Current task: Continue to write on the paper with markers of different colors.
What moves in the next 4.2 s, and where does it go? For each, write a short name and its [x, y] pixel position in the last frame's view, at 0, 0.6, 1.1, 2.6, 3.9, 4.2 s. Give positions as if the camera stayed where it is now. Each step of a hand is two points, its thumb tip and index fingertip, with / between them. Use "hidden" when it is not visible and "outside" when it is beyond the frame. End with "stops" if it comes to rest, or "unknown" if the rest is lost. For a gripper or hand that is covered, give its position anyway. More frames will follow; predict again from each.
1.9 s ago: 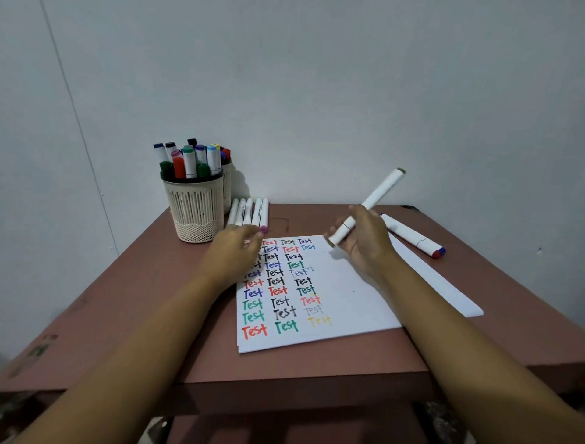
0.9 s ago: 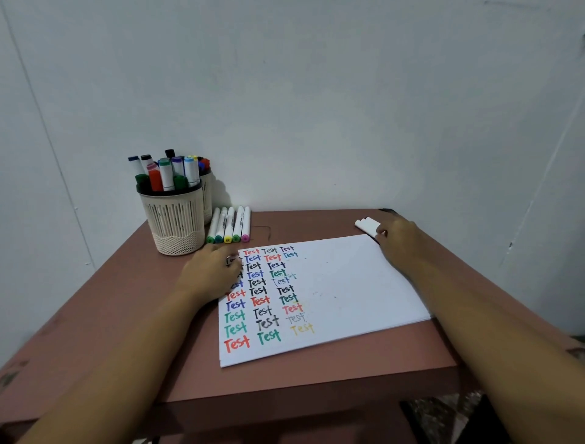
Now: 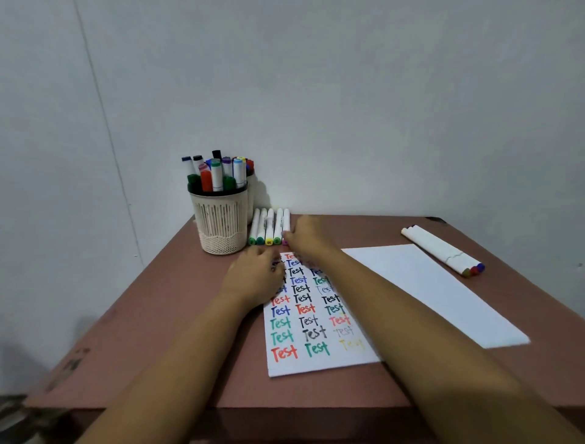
white marker with pink ends: [286, 226] [302, 223] [332, 237] [396, 227] [375, 230] [373, 230]
left hand: [282, 258]/[279, 250] [282, 256]/[279, 250] [299, 252]/[294, 224] [260, 233]/[265, 225] [267, 239]/[271, 231] [267, 239]/[271, 231]
right hand: [283, 232]/[289, 236] [310, 221]/[311, 227] [375, 218]/[369, 227] [357, 238]/[363, 235] [345, 249]/[352, 253] [342, 249]/[350, 253]

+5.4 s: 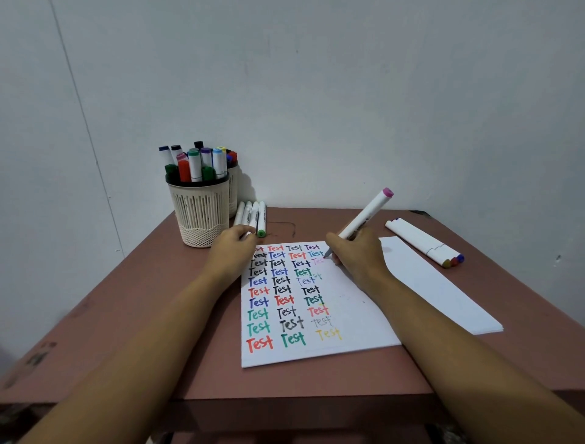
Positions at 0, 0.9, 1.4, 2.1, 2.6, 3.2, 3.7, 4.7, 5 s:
white marker with pink ends: [359, 221] [377, 216] [352, 218] [336, 218] [336, 216] [397, 216] [412, 234] [412, 243] [412, 243]
left hand: [250, 232]/[256, 225] [268, 231]/[262, 215] [296, 242]/[294, 236] [296, 237]/[292, 253] [297, 232]/[303, 238] [266, 250]/[271, 247] [267, 249]/[272, 246] [271, 253]/[272, 244] [276, 261]/[273, 245]
right hand: [330, 238]/[335, 244] [337, 225]/[340, 225] [315, 229]/[318, 226] [305, 226]/[298, 229] [309, 219]/[305, 230] [398, 218]/[407, 226] [414, 241]/[416, 233] [266, 221]/[273, 230] [257, 234]/[264, 232]

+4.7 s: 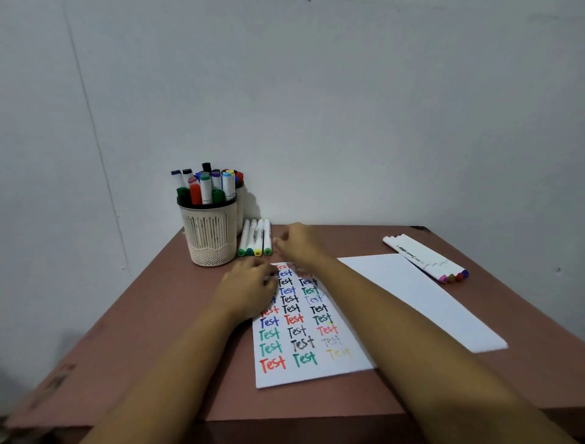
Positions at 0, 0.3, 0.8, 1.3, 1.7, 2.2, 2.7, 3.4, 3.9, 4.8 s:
white marker with green ends: [267, 236] [267, 236] [290, 233] [318, 248] [328, 246] [330, 241] [369, 235] [354, 240] stops
left hand: [278, 271]/[278, 262] [283, 279]/[279, 263] [282, 276]/[279, 263] [288, 261]/[281, 233] [300, 258]/[299, 251] [306, 256]/[305, 243] [256, 246]/[264, 237] [266, 251]/[269, 247] stops
right hand: [272, 239]/[279, 248] [263, 252]/[271, 250] [300, 233]/[307, 241] [364, 233]/[356, 242] [320, 233]/[317, 249] [319, 235]/[314, 242] [337, 244]/[345, 240] [326, 262]/[331, 262] [327, 263]/[333, 263] [328, 260]/[338, 264]

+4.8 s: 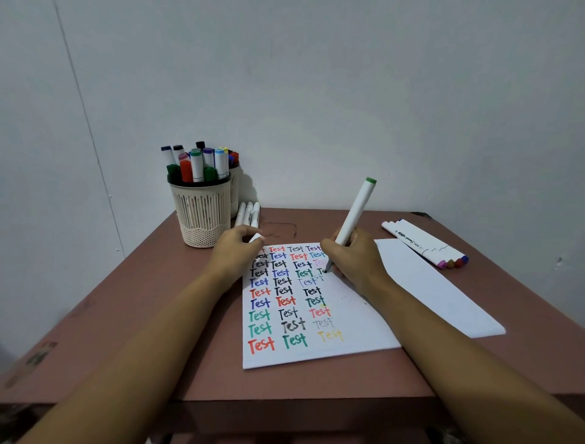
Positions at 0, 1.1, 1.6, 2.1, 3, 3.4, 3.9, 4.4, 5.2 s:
white marker with green ends: [352, 222] [353, 222] [371, 217] [353, 218] [340, 223] [299, 215] [204, 129] [200, 134] [218, 163]
left hand: [262, 233]/[263, 229] [263, 234]/[264, 230] [269, 234]/[272, 230] [298, 242]/[296, 237] [300, 234]/[303, 244] [268, 214]/[271, 213] [189, 89]/[174, 66] [198, 117]/[192, 98] [251, 245]/[250, 236]
right hand: [324, 243]/[334, 247] [332, 240]/[339, 246] [342, 235]/[347, 235] [316, 228]/[318, 225] [307, 229]/[301, 234] [357, 206]/[339, 221] [331, 250]/[326, 252] [329, 247]/[324, 245] [322, 241]/[325, 246]

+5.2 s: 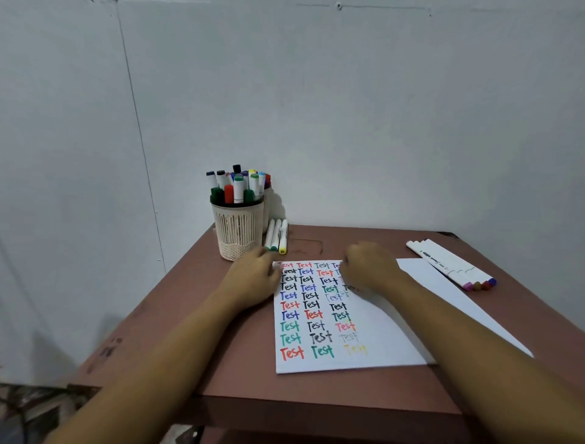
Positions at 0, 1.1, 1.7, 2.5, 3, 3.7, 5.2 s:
white marker with yellow ends: [283, 236] [292, 231] [337, 255] [351, 253] [403, 250] [383, 257] [386, 255]
left hand: [281, 260]/[280, 252] [286, 269]/[281, 259] [307, 266]/[309, 249] [319, 268]/[314, 252] [273, 247]/[278, 239] [283, 258]/[282, 255] [286, 260]/[284, 258]
right hand: [348, 259]/[351, 264] [297, 240]/[297, 236] [377, 243]/[361, 242] [334, 241]/[330, 250] [363, 241]/[370, 252] [350, 272]/[358, 273] [358, 267]/[368, 271]

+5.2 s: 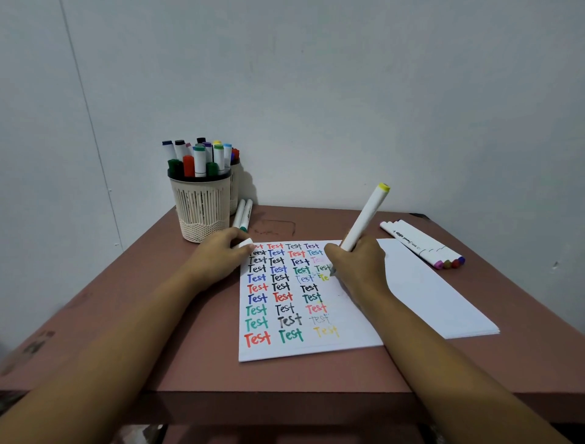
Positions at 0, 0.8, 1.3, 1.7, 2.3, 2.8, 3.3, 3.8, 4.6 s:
white marker with yellow ends: [360, 226] [360, 225] [368, 225] [367, 221] [333, 229] [333, 226] [277, 205] [189, 106] [210, 150]
left hand: [254, 241]/[253, 239] [254, 240]/[253, 238] [253, 237]/[253, 234] [273, 245]/[273, 232] [287, 245]/[291, 239] [293, 240]/[297, 234] [244, 201]/[246, 198] [171, 63]/[162, 45] [203, 128]/[199, 140]
right hand: [331, 246]/[341, 251] [337, 245]/[342, 253] [340, 242]/[345, 248] [323, 213]/[329, 230] [295, 233]/[296, 238] [295, 231]/[295, 236] [345, 203]/[328, 213] [313, 252]/[311, 247] [312, 251]/[309, 243]

